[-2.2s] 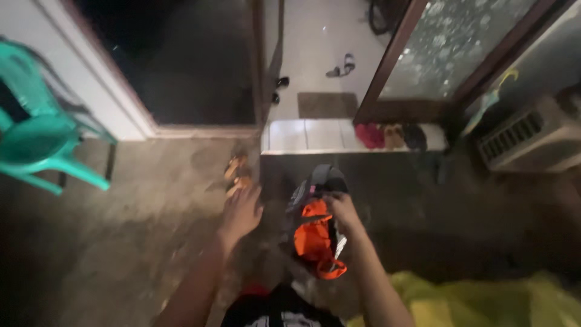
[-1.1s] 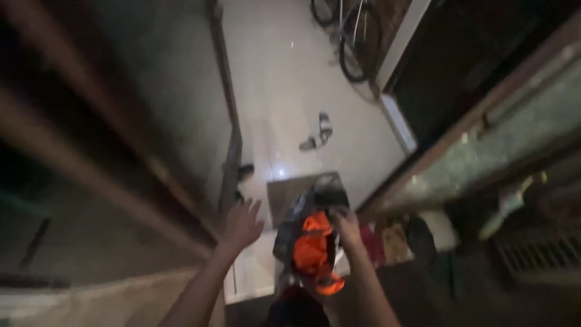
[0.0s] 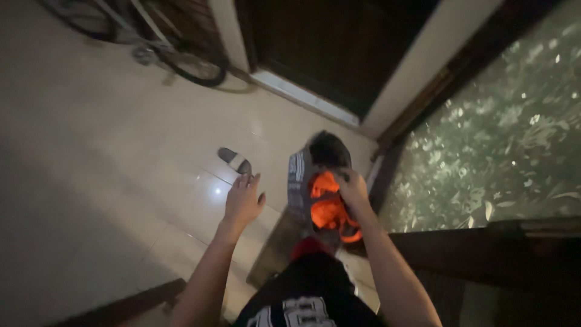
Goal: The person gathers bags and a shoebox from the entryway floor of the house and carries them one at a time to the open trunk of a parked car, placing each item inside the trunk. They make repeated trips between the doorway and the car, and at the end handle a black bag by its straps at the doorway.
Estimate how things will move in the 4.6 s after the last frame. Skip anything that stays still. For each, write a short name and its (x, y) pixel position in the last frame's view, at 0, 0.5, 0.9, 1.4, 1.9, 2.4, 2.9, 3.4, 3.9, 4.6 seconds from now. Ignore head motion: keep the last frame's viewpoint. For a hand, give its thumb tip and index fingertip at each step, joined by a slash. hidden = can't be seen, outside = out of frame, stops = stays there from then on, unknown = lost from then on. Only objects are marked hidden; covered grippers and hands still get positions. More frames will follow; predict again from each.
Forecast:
grey tote bag with orange contents: (323, 191) (333, 161) (341, 156) (349, 159) (359, 164) (359, 164) (359, 164) (359, 164) hidden hidden
left hand: (264, 195)/(257, 172) (306, 132)/(307, 117) (317, 132)/(320, 122) (321, 135)/(325, 126) (338, 117)/(345, 104) (387, 97)/(415, 72) (321, 245)/(360, 260) outside outside outside
right hand: (336, 174)/(341, 168) (342, 148)/(345, 146) (352, 148)/(354, 149) (356, 151)/(365, 148) (359, 128)/(375, 117) (406, 123)/(437, 116) (324, 273)/(347, 303) outside outside outside

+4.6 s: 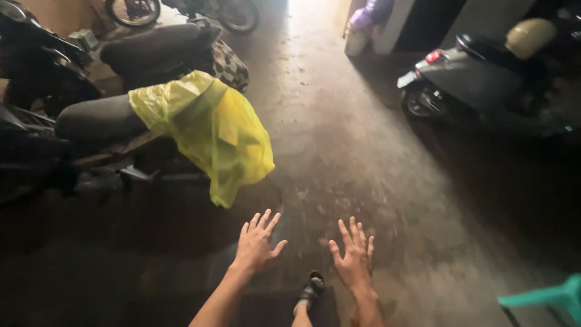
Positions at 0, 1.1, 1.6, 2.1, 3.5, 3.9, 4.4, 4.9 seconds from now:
left hand: (285, 244)/(278, 213) (305, 45)/(298, 31) (309, 7)/outside outside outside outside outside outside
right hand: (329, 244)/(340, 220) (329, 38)/(334, 28) (327, 2)/outside outside outside outside outside outside

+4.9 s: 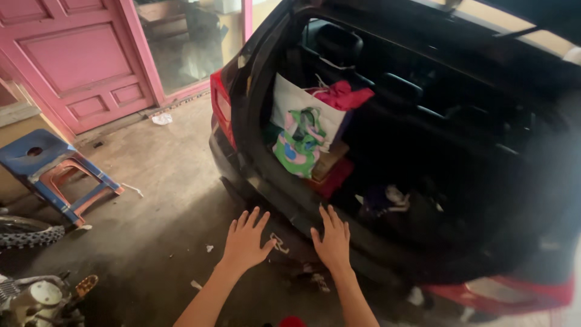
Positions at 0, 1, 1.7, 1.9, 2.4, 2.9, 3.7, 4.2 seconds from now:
small green patterned bag: (300, 144) (300, 144) (300, 120) (317, 128) (365, 260) outside outside hidden
left hand: (273, 241)/(266, 211) (269, 139)/(264, 122) (274, 120)/(277, 102) (287, 132)/(296, 113) (344, 212)/(365, 201) outside unknown
right hand: (314, 230)/(323, 209) (317, 115)/(321, 116) (331, 77)/(335, 80) (358, 100)/(360, 104) (417, 256)/(414, 260) outside unknown

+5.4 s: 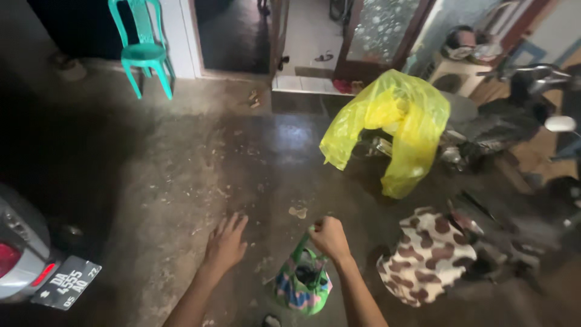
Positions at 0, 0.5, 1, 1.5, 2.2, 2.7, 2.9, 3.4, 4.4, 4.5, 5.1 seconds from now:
small green patterned bag: (302, 281) (300, 170) (299, 115) (307, 82) (320, 46) (326, 27) (329, 22) (333, 12) (347, 42) (350, 44) (359, 49)
left hand: (245, 244)/(244, 216) (253, 133)/(253, 116) (264, 76)/(264, 61) (283, 40)/(280, 30) (302, 8)/(302, 2) outside outside outside outside (353, 1)/(359, 0) (360, 3)/(364, 4)
right hand: (314, 230)/(318, 229) (304, 126)/(309, 127) (306, 68)/(309, 70) (313, 41)/(315, 44) (325, 10)/(327, 13) outside outside outside (357, 19)/(357, 22) (359, 21)/(358, 24) (369, 27)/(369, 29)

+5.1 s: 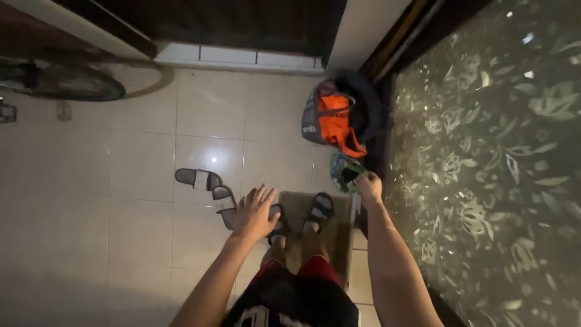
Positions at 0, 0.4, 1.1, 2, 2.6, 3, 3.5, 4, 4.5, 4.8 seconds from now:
left hand: (278, 214)/(273, 187) (275, 206)/(272, 180) (289, 184)/(288, 154) (356, 302)/(390, 288) outside outside outside outside outside outside
right hand: (355, 171)/(356, 169) (361, 158)/(365, 156) (342, 168)/(359, 148) outside outside outside outside outside outside outside

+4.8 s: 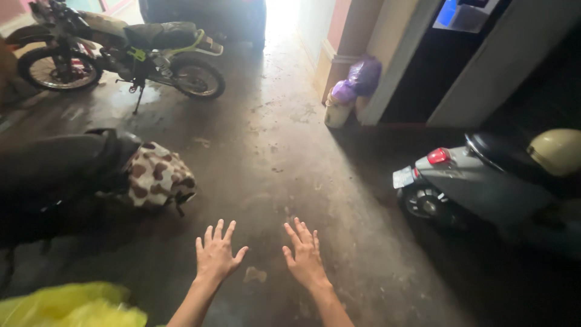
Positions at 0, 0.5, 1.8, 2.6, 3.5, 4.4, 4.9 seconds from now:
left hand: (245, 251)/(232, 220) (261, 139)/(252, 122) (252, 30)/(247, 21) outside outside outside outside
right hand: (285, 248)/(287, 223) (292, 128)/(291, 114) (268, 27)/(266, 19) (247, 2)/outside outside outside outside

